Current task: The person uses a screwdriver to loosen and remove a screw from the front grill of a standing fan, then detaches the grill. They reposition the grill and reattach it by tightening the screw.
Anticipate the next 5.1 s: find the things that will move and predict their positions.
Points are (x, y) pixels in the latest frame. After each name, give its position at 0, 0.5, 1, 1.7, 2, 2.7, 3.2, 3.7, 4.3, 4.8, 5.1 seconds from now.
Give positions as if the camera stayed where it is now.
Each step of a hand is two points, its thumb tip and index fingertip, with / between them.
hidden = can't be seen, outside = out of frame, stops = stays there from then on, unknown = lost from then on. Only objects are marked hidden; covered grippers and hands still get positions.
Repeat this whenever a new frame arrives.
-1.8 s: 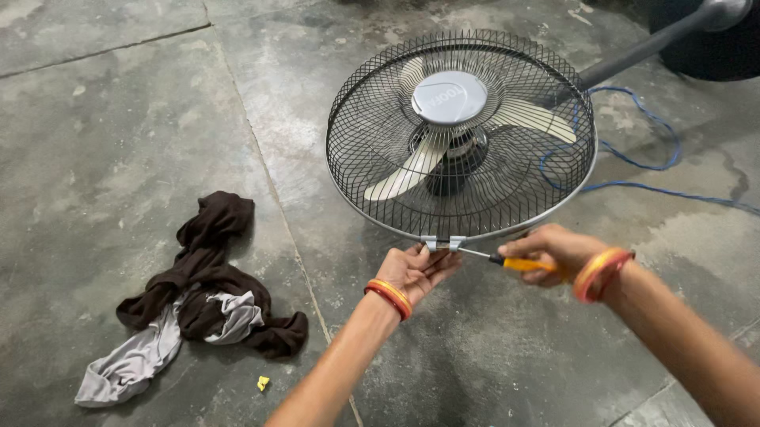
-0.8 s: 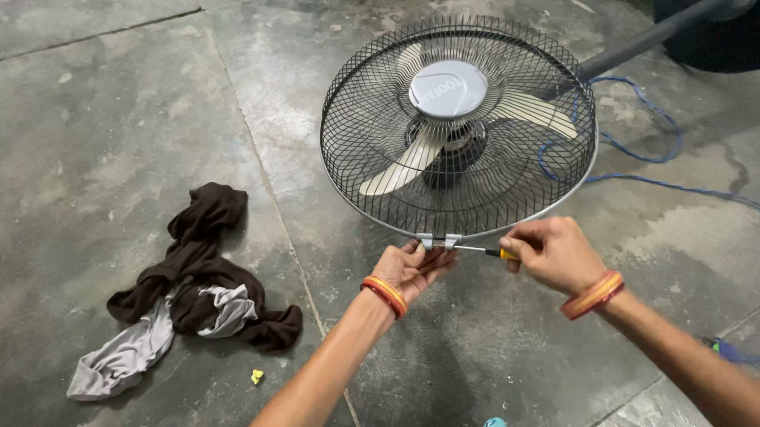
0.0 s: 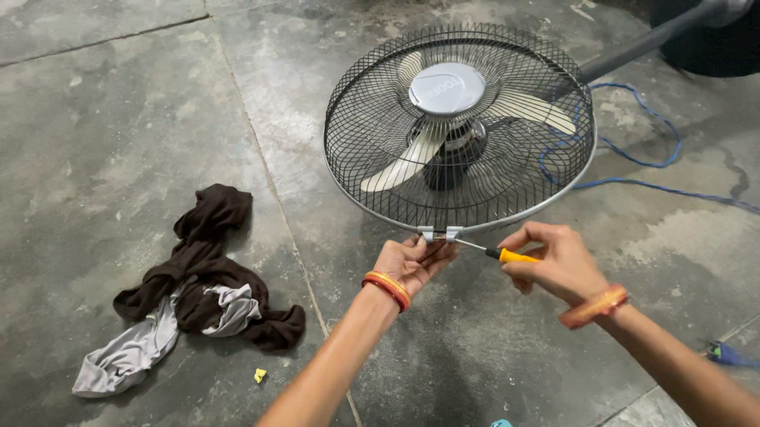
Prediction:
yellow-handled screwdriver: (506, 256) (504, 248) (506, 261) (508, 260) (507, 263) (522, 293) (492, 279) (483, 281) (481, 285) (482, 284) (497, 280)
left hand: (424, 238)/(436, 233) (425, 242)/(436, 236) (430, 255)/(438, 246) (429, 247)/(441, 241) (427, 243)/(439, 236) (427, 244)/(439, 236) (429, 244)/(440, 236) (429, 243)/(440, 236) (428, 241)/(438, 236) stops
right hand: (507, 267)/(505, 252) (506, 253)/(504, 241) (503, 251)/(506, 266) (508, 250)/(506, 268) (508, 252)/(504, 273) (522, 283)/(530, 302) (490, 279)/(497, 284) (481, 287)/(485, 275) (480, 292)/(482, 281) (482, 294)/(481, 280) (496, 287)/(497, 275)

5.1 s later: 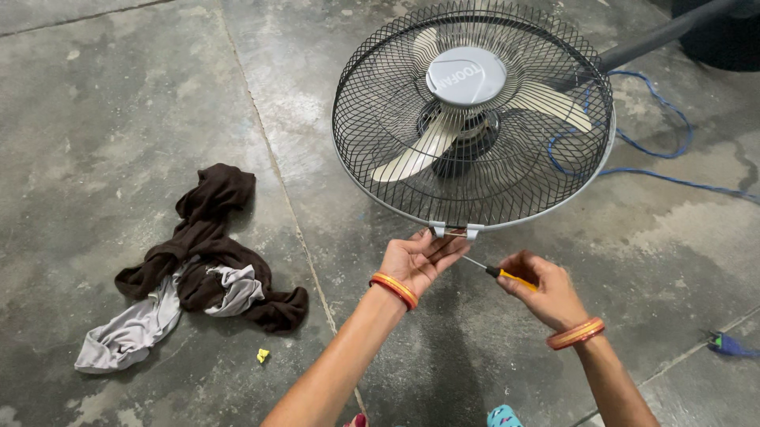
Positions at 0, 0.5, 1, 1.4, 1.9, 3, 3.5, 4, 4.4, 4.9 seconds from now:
yellow-handled screwdriver: (502, 274) (522, 271) (502, 241) (497, 241) (492, 242) (496, 234) (497, 233) (498, 231) (496, 243) (459, 226)
standing fan with wire grill: (473, 116) (474, 115) (473, 115) (474, 113) (474, 115) (476, 114) (474, 114) (469, 112) (468, 109) (459, 108)
left hand: (431, 231)/(446, 227) (430, 230)/(443, 228) (428, 228)/(443, 227) (433, 230)/(441, 227) (434, 233)/(438, 230) (437, 234)/(442, 232) (438, 230)/(442, 226) (435, 230)/(433, 228) (434, 231)/(437, 222) (407, 226)/(428, 206)
right hand: (502, 281)/(503, 269) (529, 270)/(531, 262) (479, 239)/(482, 236) (475, 236)/(473, 242) (462, 233)/(464, 239) (461, 233)/(466, 236) (470, 228)/(480, 234) (472, 224)/(481, 229) (470, 234)/(480, 228) (425, 218)/(469, 212)

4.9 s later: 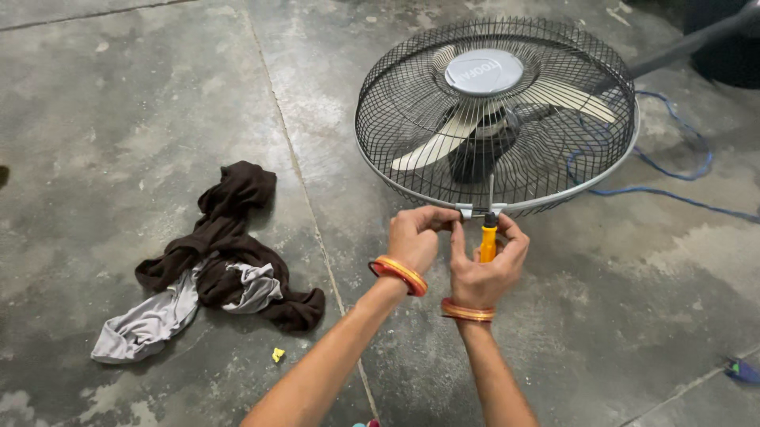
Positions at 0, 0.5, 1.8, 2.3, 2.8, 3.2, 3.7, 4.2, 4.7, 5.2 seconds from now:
yellow-handled screwdriver: (489, 232) (474, 183) (481, 147) (481, 150) (470, 150) (457, 149) (434, 154) (421, 154) (395, 140) (371, 164)
standing fan with wire grill: (495, 116) (470, 101) (423, 91) (430, 93) (429, 91) (435, 91) (437, 89) (434, 91) (438, 90) (431, 89)
left hand: (433, 231)/(455, 211) (430, 194)/(442, 176) (416, 140)/(416, 133) (420, 143)/(422, 135) (416, 157)/(423, 136) (457, 147)/(432, 138) (439, 142)/(429, 131) (427, 138)/(423, 142) (397, 139)/(401, 130) (388, 163)/(390, 148)
right hand: (454, 223)/(500, 219) (447, 177)/(489, 175) (459, 150)/(471, 135) (461, 152)/(470, 135) (456, 154)/(472, 135) (448, 161)/(471, 136) (438, 164)/(467, 134) (439, 147)/(464, 136) (442, 140)/(468, 137) (441, 140)/(465, 136)

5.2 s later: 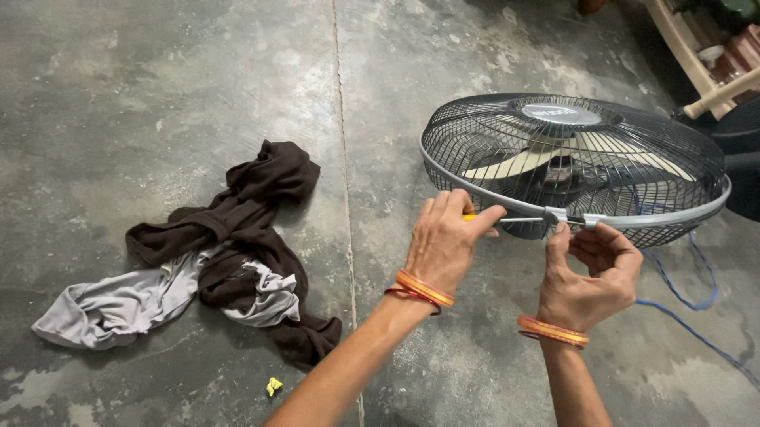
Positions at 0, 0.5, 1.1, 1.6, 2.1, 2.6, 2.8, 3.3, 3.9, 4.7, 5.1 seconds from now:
yellow-handled screwdriver: (473, 218) (493, 220) (499, 230) (499, 226) (470, 224) (475, 230) (485, 228) (489, 227) stops
left hand: (495, 226)/(502, 211) (512, 231)/(518, 213) (510, 233)/(515, 223) (509, 229)/(514, 219) (472, 232)/(475, 218) (492, 237)/(495, 218) (502, 235)/(505, 217) stops

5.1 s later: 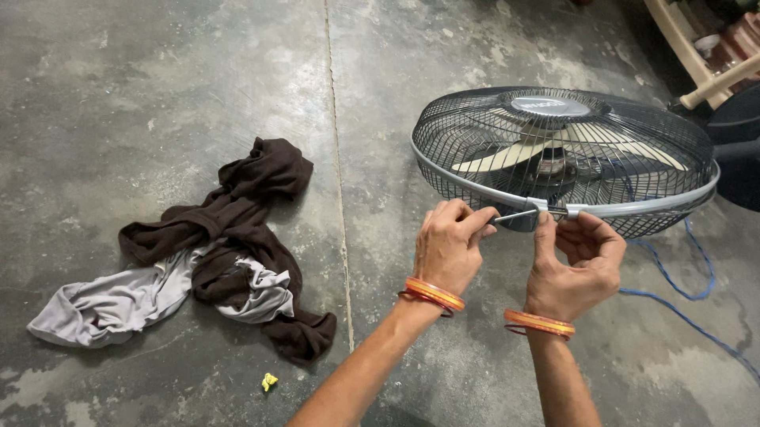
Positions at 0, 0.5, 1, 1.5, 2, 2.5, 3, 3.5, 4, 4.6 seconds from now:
yellow-handled screwdriver: (480, 222) (475, 220) (449, 261) (442, 271) (450, 279) (464, 292) stops
dark brown cloth: (233, 228) (233, 228) (233, 228) (233, 228) (233, 228) (233, 228) (234, 230) (271, 235) (278, 235) (281, 233)
standing fan with wire grill: (564, 159) (564, 159) (564, 161) (568, 159) (570, 161) (573, 163) (577, 165) stops
left hand: (493, 226)/(496, 213) (483, 224)/(485, 211) (455, 266)/(451, 256) (449, 265)/(446, 247) (529, 204)/(528, 189) (447, 204)/(450, 197) (293, 195)/(300, 183) (332, 203)/(332, 184) (333, 331)/(323, 308) (347, 249)/(348, 244)

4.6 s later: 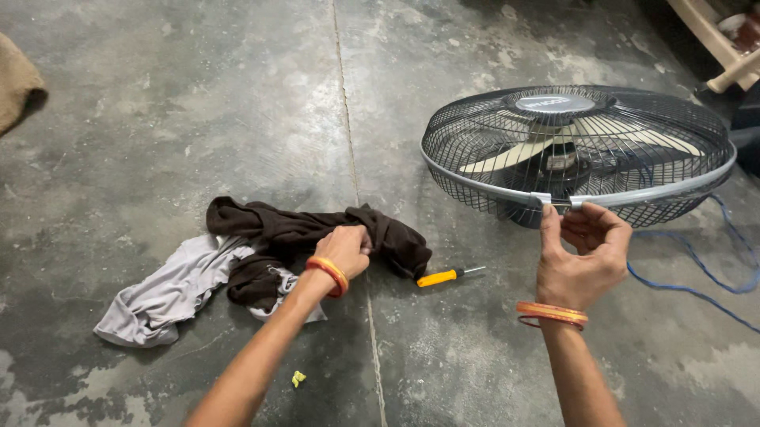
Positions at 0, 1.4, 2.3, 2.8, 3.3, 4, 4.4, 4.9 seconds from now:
dark brown cloth: (299, 238) (319, 233) (336, 233) stops
left hand: (362, 251)/(363, 247) (508, 214)/(507, 209) (536, 209)/(534, 199) (535, 201)/(526, 187) (533, 218)/(534, 203) (537, 210)/(529, 198) (534, 213)/(532, 200) (541, 208)/(531, 200)

